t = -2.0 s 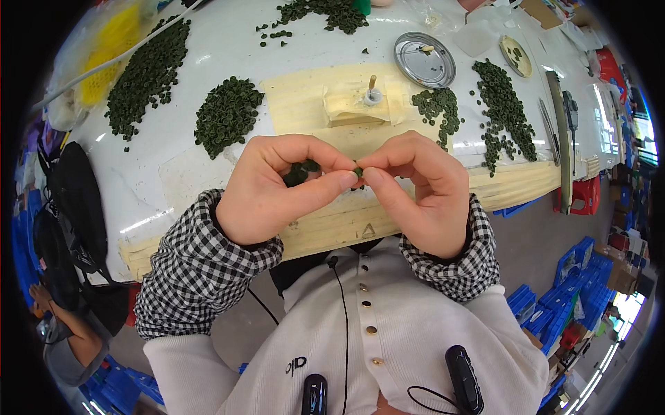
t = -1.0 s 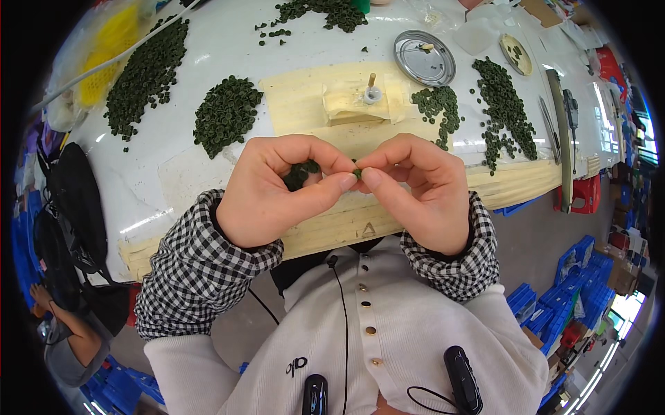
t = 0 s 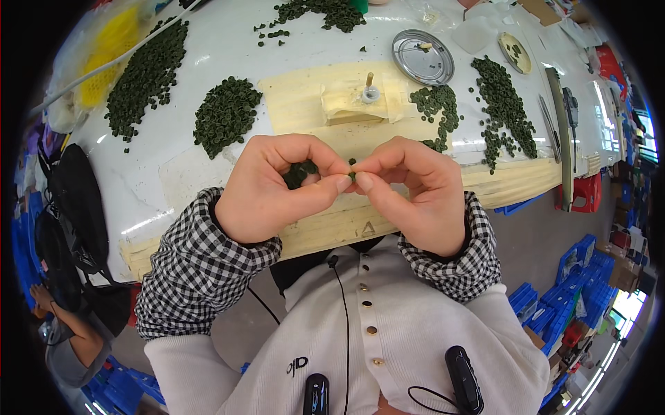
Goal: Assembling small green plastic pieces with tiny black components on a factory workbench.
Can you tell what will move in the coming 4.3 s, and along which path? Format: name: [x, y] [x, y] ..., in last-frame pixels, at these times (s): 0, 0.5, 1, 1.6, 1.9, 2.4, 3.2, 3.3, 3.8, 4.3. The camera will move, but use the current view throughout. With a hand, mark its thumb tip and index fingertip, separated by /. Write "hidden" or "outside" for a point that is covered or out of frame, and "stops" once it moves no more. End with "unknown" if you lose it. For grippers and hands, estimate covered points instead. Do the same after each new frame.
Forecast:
handful of small green plastic pieces: [299, 173] [288, 151] [288, 168] [297, 174] hidden hidden [294, 160] stops
left hand: [340, 186]/[339, 181] [324, 155]/[329, 155] [309, 126]/[332, 139] [322, 134]/[355, 134] [318, 139]/[347, 146] [318, 143]/[343, 150] [329, 160]/[349, 147] [331, 162]/[348, 151] stops
right hand: [366, 179]/[360, 170] [427, 154]/[426, 146] [369, 207]/[375, 199] [408, 164]/[417, 157] [406, 155]/[414, 148] [415, 163]/[416, 153] [379, 172]/[373, 155] [378, 169]/[369, 153] [374, 167]/[363, 153] [371, 168]/[367, 150]

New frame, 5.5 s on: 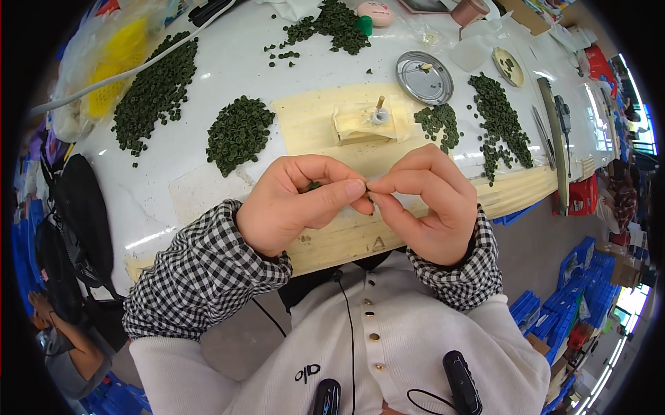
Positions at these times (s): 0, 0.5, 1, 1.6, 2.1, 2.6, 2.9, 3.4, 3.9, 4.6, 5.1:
handful of small green plastic pieces: [314, 186] [311, 190] [311, 194] [306, 184] [310, 194] [316, 211] [317, 199] [319, 178] [317, 174] [314, 177] [312, 182]
small green plastic piece: hidden hidden hidden hidden hidden hidden hidden hidden [355, 176] [361, 181] [360, 188]
left hand: [349, 186]/[361, 190] [353, 195]/[360, 194] [352, 200]/[356, 195] [348, 190]/[343, 193] [327, 154]/[355, 166] [344, 170]/[371, 188] [341, 170]/[364, 186] [342, 178]/[358, 183] [340, 174]/[363, 167] [344, 189]/[358, 171] [351, 196]/[348, 182]
right hand: [383, 197]/[380, 181] [381, 190]/[377, 181] [376, 193]/[375, 185] [423, 179]/[428, 171] [415, 174]/[419, 171] [417, 178]/[424, 175] [400, 189]/[405, 186] [389, 191]/[392, 190] [386, 188]/[389, 187] [377, 184]/[378, 185] [368, 188]/[374, 185]

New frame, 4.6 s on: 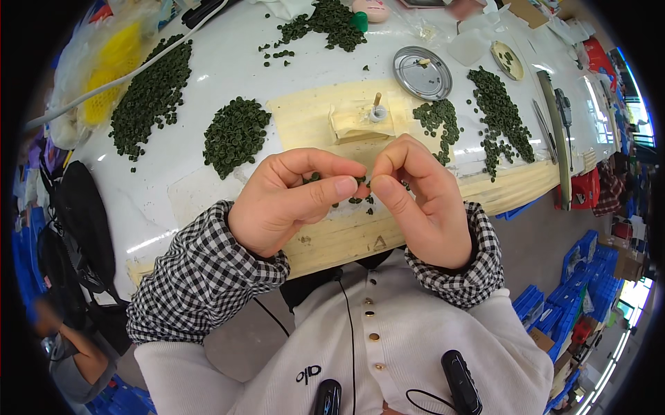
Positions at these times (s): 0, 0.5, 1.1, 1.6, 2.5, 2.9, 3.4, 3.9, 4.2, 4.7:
handful of small green plastic pieces: [312, 177] [309, 182] [312, 185] [306, 179] [303, 189] [303, 190] [305, 191] [305, 191] [308, 190] [303, 204]
small green plastic piece: [359, 181] [359, 187] [359, 191] [357, 179] [360, 180] [361, 182] [362, 187] [359, 187] [361, 187] [323, 172]
left hand: [343, 189]/[356, 170] [349, 195]/[347, 181] [348, 198]/[349, 187] [344, 186]/[343, 155] [345, 190]/[349, 185] [345, 193]/[348, 186] [347, 196]/[348, 195] [345, 196]/[346, 194] [352, 193]/[352, 194] [330, 162]/[351, 162]
right hand: [376, 183]/[377, 184] [367, 187]/[373, 184] [367, 191]/[370, 180] [371, 186]/[366, 173] [372, 190]/[370, 178] [373, 187]/[368, 176] [374, 190]/[371, 184] [371, 193]/[368, 184] [378, 189]/[377, 179] [416, 171]/[420, 163]

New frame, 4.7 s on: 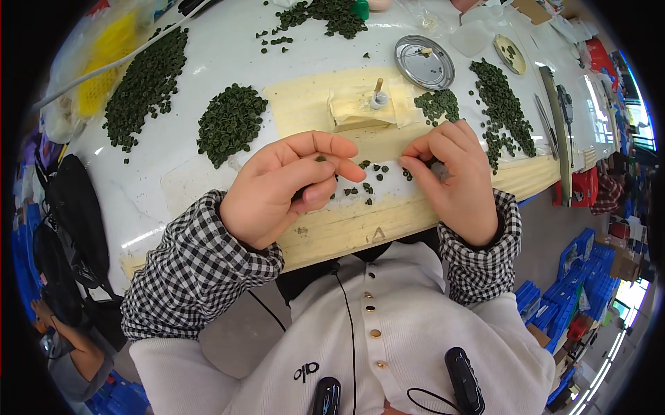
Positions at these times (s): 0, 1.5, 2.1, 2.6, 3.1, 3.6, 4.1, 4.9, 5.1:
small green plastic piece: hidden hidden hidden [357, 180] [357, 188] [359, 195] [357, 176] hidden hidden
left hand: [327, 149]/[349, 150] [343, 166]/[361, 168] [338, 163]/[360, 154] [341, 167]/[362, 171] [344, 173]/[357, 188] [347, 178]/[359, 194] [341, 167]/[363, 161] [347, 184]/[364, 182] [352, 187]/[367, 186]
right hand: [417, 161]/[420, 153] [379, 180]/[386, 175] [379, 176]/[383, 172] [369, 183]/[376, 176] [367, 189]/[374, 179] [366, 191]/[370, 178] [371, 179]/[373, 169] [371, 183]/[378, 171] [370, 186]/[381, 175]

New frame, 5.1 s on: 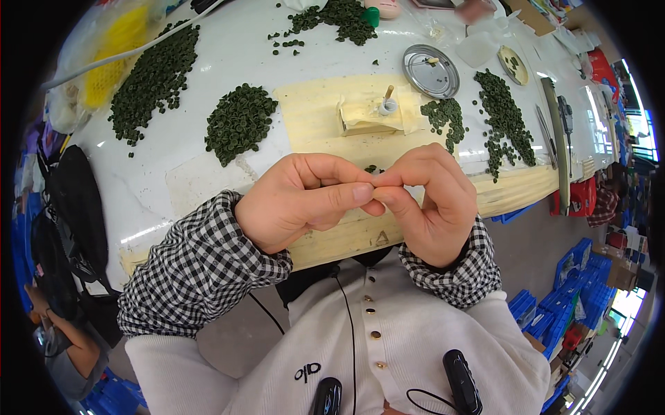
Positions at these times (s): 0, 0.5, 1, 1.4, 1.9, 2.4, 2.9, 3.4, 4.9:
left hand: [359, 190]/[374, 190] [350, 182]/[367, 184] [358, 184]/[367, 185] [355, 186]/[364, 183] [358, 187]/[362, 188] [350, 190]/[356, 190] [354, 184]/[354, 189] [342, 166]/[353, 165] [335, 152]/[361, 163]
right hand: [377, 189]/[388, 179] [381, 188]/[378, 169] [384, 185]/[376, 170] [384, 186]/[376, 174] [385, 183]/[374, 171] [383, 186]/[372, 174] [398, 172]/[391, 157] [422, 172]/[430, 166] [442, 181]/[437, 165]

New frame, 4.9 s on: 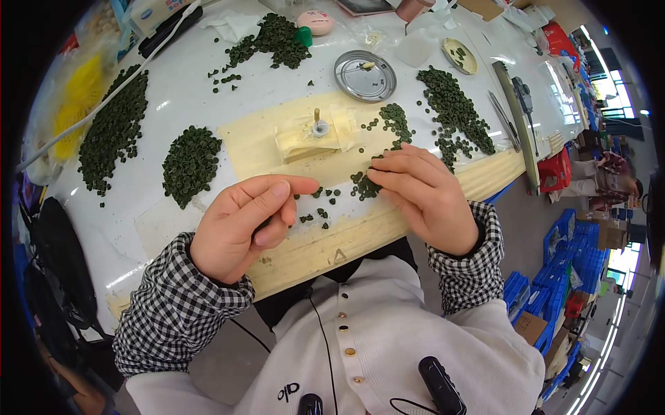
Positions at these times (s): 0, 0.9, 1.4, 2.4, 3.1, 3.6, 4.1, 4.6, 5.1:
handful of small green plastic pieces: hidden hidden hidden hidden [268, 220] [260, 211] stops
small green plastic piece: hidden hidden hidden [307, 207] [316, 226] [312, 201] stops
left hand: [278, 181]/[307, 187] [279, 183]/[297, 193] [281, 188]/[303, 189] [290, 200]/[302, 207] [309, 221]/[308, 217] [296, 205]/[306, 200] [296, 207]/[308, 200] [301, 216]/[305, 203] [298, 210]/[307, 202]
right hand: [394, 189]/[384, 174] [381, 168]/[387, 162] [389, 167]/[384, 157] [321, 210]/[319, 198] [325, 236]/[321, 218] [320, 212]/[321, 195] [323, 207]/[319, 190] [325, 202]/[320, 188] [323, 201]/[318, 187]

